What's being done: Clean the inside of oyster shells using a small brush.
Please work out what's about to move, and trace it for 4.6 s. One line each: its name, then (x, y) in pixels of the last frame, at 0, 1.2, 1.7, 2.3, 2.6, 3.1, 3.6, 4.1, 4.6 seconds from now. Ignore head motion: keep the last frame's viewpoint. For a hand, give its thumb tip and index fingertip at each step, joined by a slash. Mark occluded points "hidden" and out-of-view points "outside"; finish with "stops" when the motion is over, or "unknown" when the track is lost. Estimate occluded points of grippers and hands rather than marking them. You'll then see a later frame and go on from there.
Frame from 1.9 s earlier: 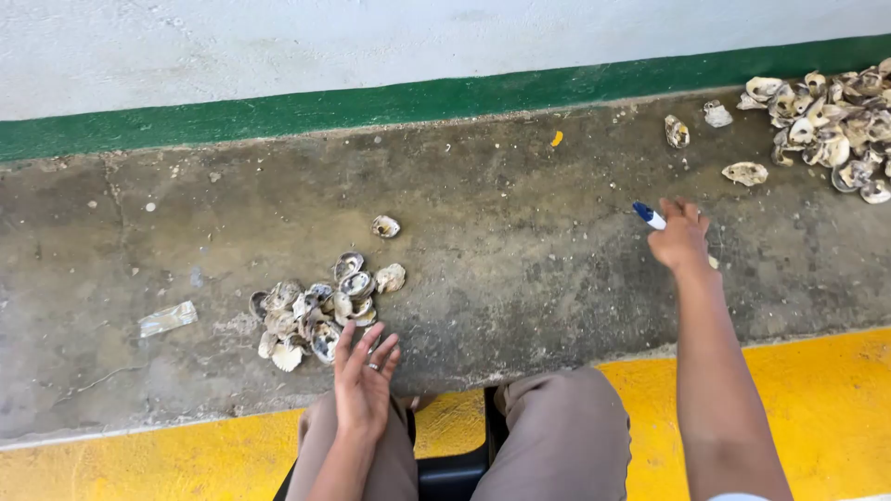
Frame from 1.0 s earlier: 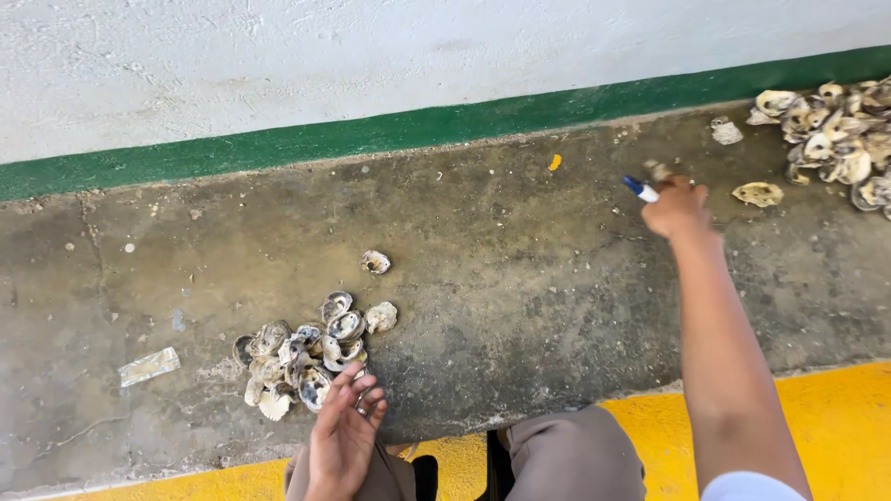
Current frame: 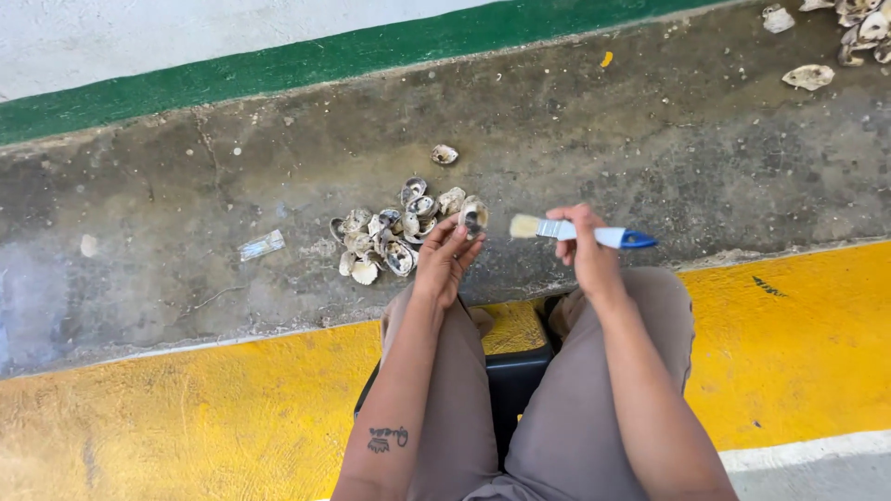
small white and blue paintbrush: (581, 232) (547, 235) (549, 230) (542, 248) (555, 235) (551, 229) (528, 243) (551, 229) (557, 226)
oyster shell with dark markings: (473, 216) (481, 226) (481, 226) (471, 225) (479, 227) (479, 232) (478, 231) (485, 235) (486, 238)
left hand: (463, 230)/(466, 218) (454, 228)/(472, 225) (460, 231)/(472, 222) (449, 226)/(468, 231) (465, 233)/(472, 228) (473, 246)/(474, 239) (485, 253)/(472, 236) (491, 263)/(481, 243) (493, 264)/(482, 246)
right hand: (579, 212)/(551, 219) (523, 225)/(520, 209) (528, 219)/(525, 207) (520, 232)/(509, 227) (540, 219)/(538, 207) (535, 210)/(535, 209) (504, 231)/(503, 232) (532, 209)/(529, 227) (538, 205)/(538, 221)

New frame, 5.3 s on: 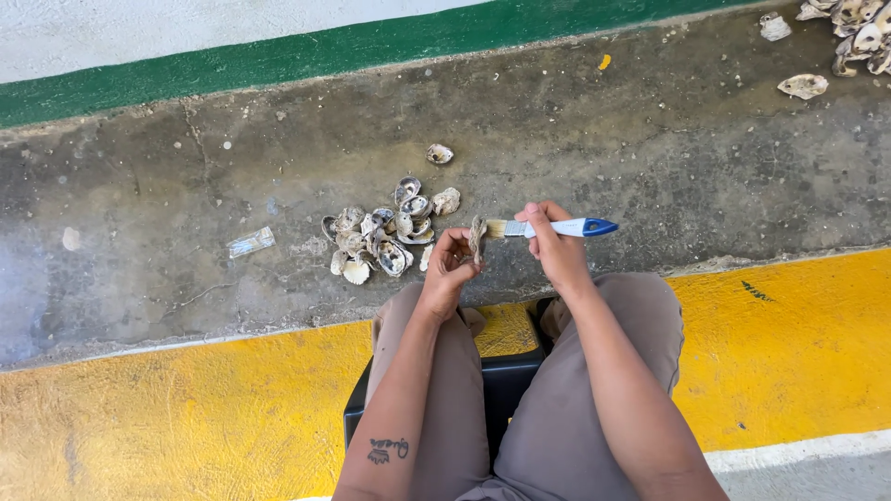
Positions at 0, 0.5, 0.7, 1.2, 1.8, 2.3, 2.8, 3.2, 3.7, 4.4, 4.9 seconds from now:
small white and blue paintbrush: (551, 228) (559, 225) (541, 228) (552, 222) (555, 220) (550, 223) (551, 220) (540, 238) (540, 232) (509, 244) (528, 272)
oyster shell with dark markings: (476, 238) (475, 236) (477, 241) (474, 246) (471, 244) (467, 244) (458, 240) (452, 246) (454, 244) (456, 249) (465, 231)
left hand: (477, 267)/(472, 239) (484, 251)/(475, 246) (483, 255)/(473, 246) (478, 255)/(472, 248) (482, 251)/(470, 250) (478, 249)/(468, 247) (471, 250)/(458, 244) (468, 252)/(457, 239) (467, 251)/(455, 239) (423, 225)/(455, 204) (427, 191)/(476, 172)
right hand: (532, 206)/(520, 222) (552, 205)/(530, 220) (521, 211)/(512, 227) (532, 200)/(531, 218) (535, 198)/(531, 220) (526, 205)/(532, 228) (533, 210)/(524, 215) (508, 239)/(510, 233) (512, 231)/(512, 228) (479, 252)/(481, 242) (497, 267)/(503, 247)

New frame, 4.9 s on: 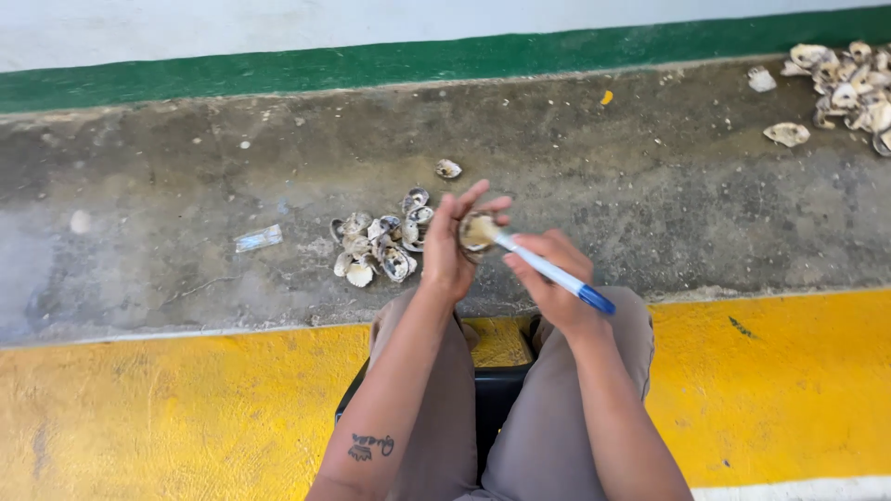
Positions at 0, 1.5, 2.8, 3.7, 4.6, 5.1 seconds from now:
small white and blue paintbrush: (537, 263) (604, 402) (636, 389) (630, 387) (649, 394) (675, 379)
oyster shell with dark markings: (476, 232) (529, 272) (519, 272) (513, 271) (522, 269) (521, 279)
left hand: (445, 191)/(489, 181) (509, 262)/(535, 243) (507, 252)/(532, 245) (503, 252)/(527, 242) (517, 263)/(513, 249) (516, 265)/(515, 261)
right hand: (508, 258)/(516, 240) (572, 397)/(572, 386) (602, 382)/(600, 373) (595, 380)/(597, 372) (614, 397)/(610, 388) (639, 365)/(644, 359)

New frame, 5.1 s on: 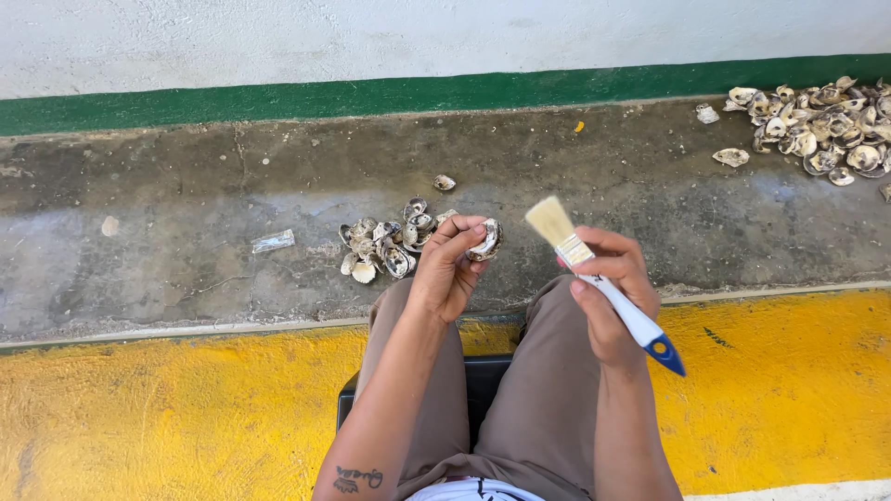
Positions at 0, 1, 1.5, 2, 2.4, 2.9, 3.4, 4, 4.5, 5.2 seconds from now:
small white and blue paintbrush: (603, 285) (589, 305) (605, 286) (549, 311) (576, 290) (573, 296) (579, 288) (548, 306) (529, 271) (536, 290)
oyster shell with dark markings: (483, 239) (483, 254) (476, 236) (483, 239) (479, 243) (476, 243) (481, 244) (480, 241) (479, 261) (487, 243)
left hand: (479, 227)/(478, 224) (483, 238)/(488, 230) (480, 240)/(465, 217) (486, 252)/(474, 218) (483, 248)/(470, 217) (481, 249)/(465, 215) (484, 253)/(469, 216) (477, 256)/(464, 216) (479, 265)/(471, 223) (484, 259)/(476, 248)
right hand: (576, 280)/(578, 272) (557, 308)/(556, 300) (578, 281)/(581, 271) (519, 310)/(519, 298) (555, 284)/(550, 270) (549, 280)/(551, 264) (555, 276)/(558, 262) (517, 297)/(524, 280) (501, 270)/(505, 253) (517, 281)/(505, 278)

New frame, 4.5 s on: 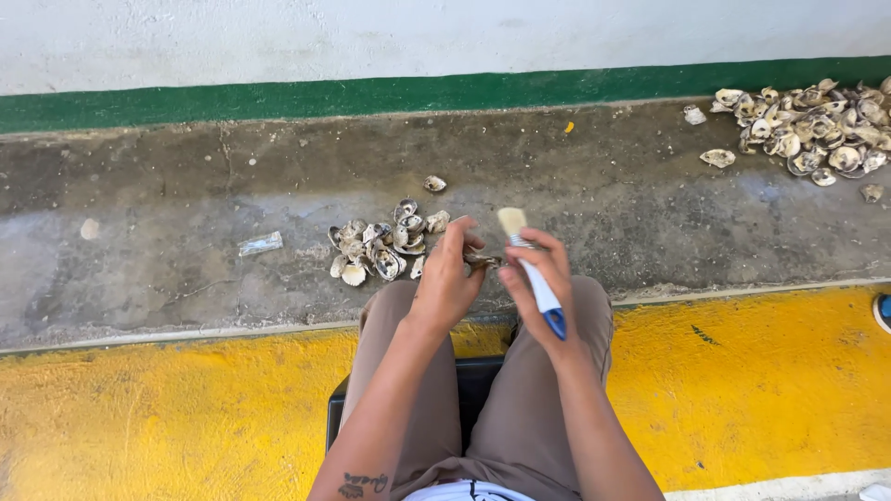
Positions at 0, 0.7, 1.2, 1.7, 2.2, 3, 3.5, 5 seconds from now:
small white and blue paintbrush: (532, 271) (541, 292) (548, 292) (540, 295) (544, 295) (559, 295) (557, 302) (567, 287)
oyster shell with dark markings: (480, 260) (489, 242) (485, 242) (484, 238) (486, 236) (482, 236) (483, 237) (473, 241)
left hand: (480, 264)/(473, 222) (486, 258)/(478, 247) (475, 251)/(469, 239) (475, 254)/(467, 245) (478, 250)/(471, 241) (474, 250)/(467, 240) (470, 250)/(463, 240) (466, 252)/(456, 242)
right hand: (504, 270)/(508, 253) (522, 283)/(508, 279) (537, 280)/(517, 279) (527, 285)/(507, 285) (529, 283)/(510, 282) (540, 279)/(528, 277) (540, 290)/(524, 285) (551, 265)/(535, 265)

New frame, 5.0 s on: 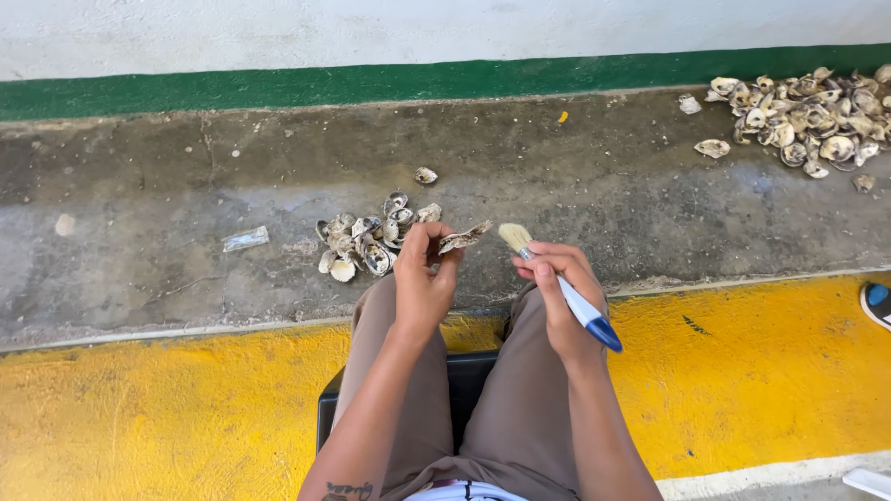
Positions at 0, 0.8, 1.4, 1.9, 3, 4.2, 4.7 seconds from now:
small white and blue paintbrush: (560, 285) (655, 227) (739, 199) (710, 220) (616, 207) (512, 245) (492, 248)
oyster shell with dark markings: (464, 238) (398, 245) (360, 239) (356, 247) (374, 239) (369, 221) (369, 221)
cream oval oyster shell: (713, 147) (713, 147) (727, 161) (696, 178) (588, 194) (443, 228) (446, 241)
left hand: (457, 249)/(447, 239) (392, 258)/(389, 246) (351, 257)/(337, 240) (345, 265)/(333, 253) (376, 265)/(350, 246) (432, 234)/(445, 226) (431, 244)/(448, 240)
right hand: (543, 264)/(527, 263) (649, 236)/(638, 208) (712, 200)/(720, 187) (688, 216)/(689, 203) (613, 213)/(602, 185) (509, 225)/(504, 211) (477, 240)/(470, 247)

